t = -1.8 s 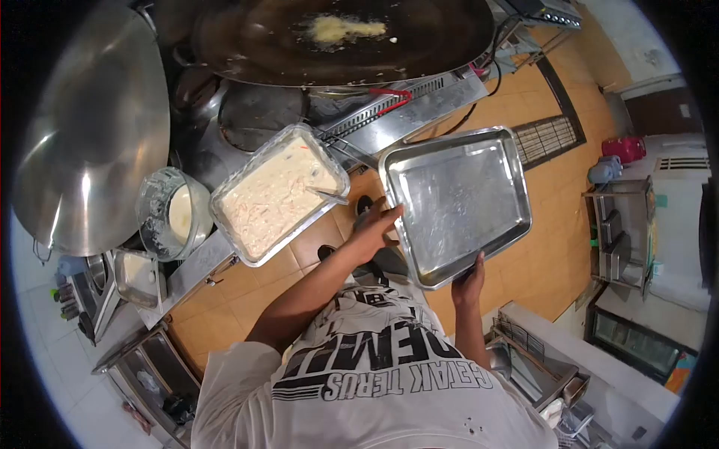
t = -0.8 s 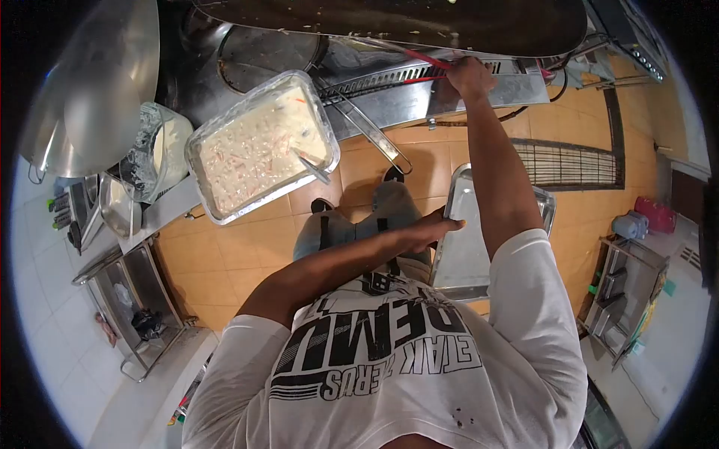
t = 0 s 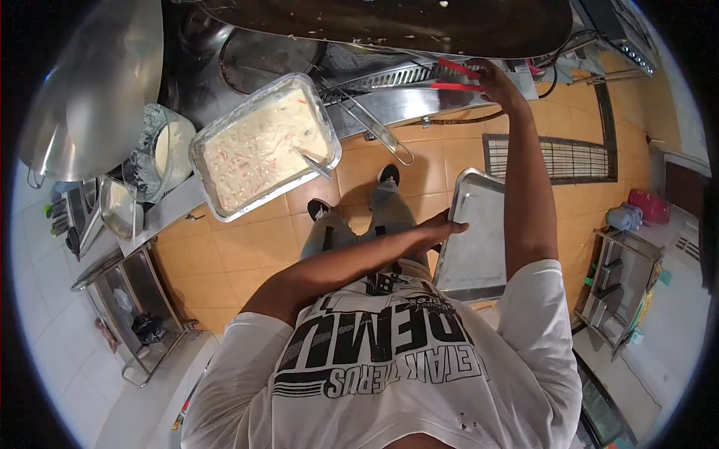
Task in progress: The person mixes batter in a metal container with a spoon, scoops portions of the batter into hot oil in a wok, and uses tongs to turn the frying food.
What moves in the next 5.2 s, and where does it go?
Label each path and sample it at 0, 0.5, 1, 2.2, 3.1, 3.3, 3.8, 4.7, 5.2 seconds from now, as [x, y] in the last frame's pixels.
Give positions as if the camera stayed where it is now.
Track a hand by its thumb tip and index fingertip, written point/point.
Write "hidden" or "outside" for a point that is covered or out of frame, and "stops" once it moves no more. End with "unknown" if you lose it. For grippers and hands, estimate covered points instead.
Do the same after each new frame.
empty rectangular steel tray: [485, 237] [500, 235] [509, 232] [488, 110] stops
red-handled metal tongs: [425, 72] [443, 80] [642, 237] hidden outside outside outside outside outside
left hand: [471, 226]/[463, 216] [478, 220]/[471, 218] [484, 209]/[479, 213] [429, 94]/[417, 92] [421, 98]/[410, 92] stops
right hand: [470, 77]/[468, 67] [487, 109]/[499, 95] [615, 297]/[617, 288] [623, 120]/[640, 100] outside outside outside outside outside

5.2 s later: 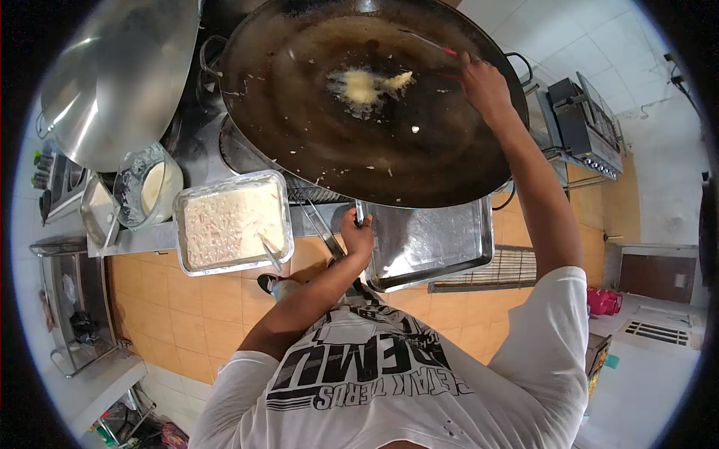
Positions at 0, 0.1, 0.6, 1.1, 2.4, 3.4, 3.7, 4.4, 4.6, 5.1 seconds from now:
empty rectangular steel tray: [427, 236] [428, 237] [427, 236] [423, 223] [415, 222] stops
red-handled metal tongs: [437, 61] [435, 62] [480, 68] [560, 129] [564, 179] [486, 163] [477, 191] [406, 206] [393, 193] [400, 250]
left hand: [370, 217]/[362, 213] [369, 217]/[361, 213] [369, 216]/[362, 213] [362, 210]/[353, 203] [327, 273]/[331, 266] [219, 300]/[222, 297] [209, 275]/[215, 277] [201, 283]/[204, 282] [197, 280]/[200, 277] [197, 277]/[200, 276]
right hand: [468, 80]/[468, 59] [463, 76]/[459, 54] [515, 98]/[518, 70] [576, 173]/[601, 150] [564, 231]/[577, 219] [486, 242]/[499, 225] [444, 279]/[433, 223] [378, 287]/[389, 245] [378, 281]/[374, 245] [373, 315]/[375, 280]

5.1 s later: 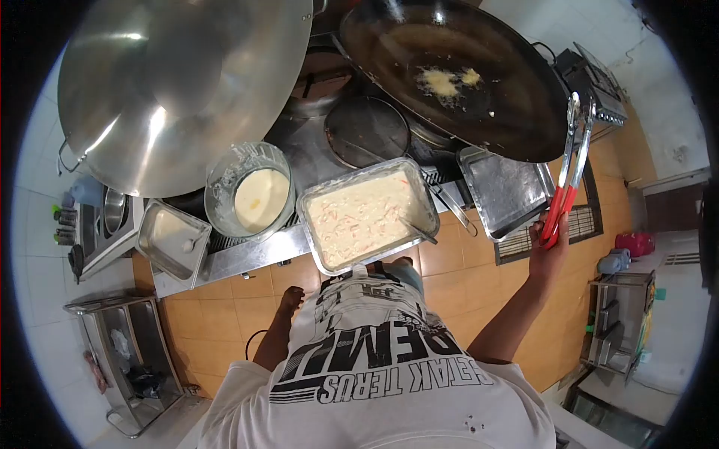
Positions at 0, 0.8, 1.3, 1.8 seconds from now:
red-handled metal tongs: [570, 174] [568, 144] [588, 167] [591, 177]
left hand: [302, 290]/[303, 290] [302, 315]/[300, 321] [307, 284]/[305, 280] [309, 297]/[304, 289]
right hand: [569, 216]/[553, 202] [564, 185]/[555, 168] [583, 203]/[570, 187] [582, 215]/[572, 200]

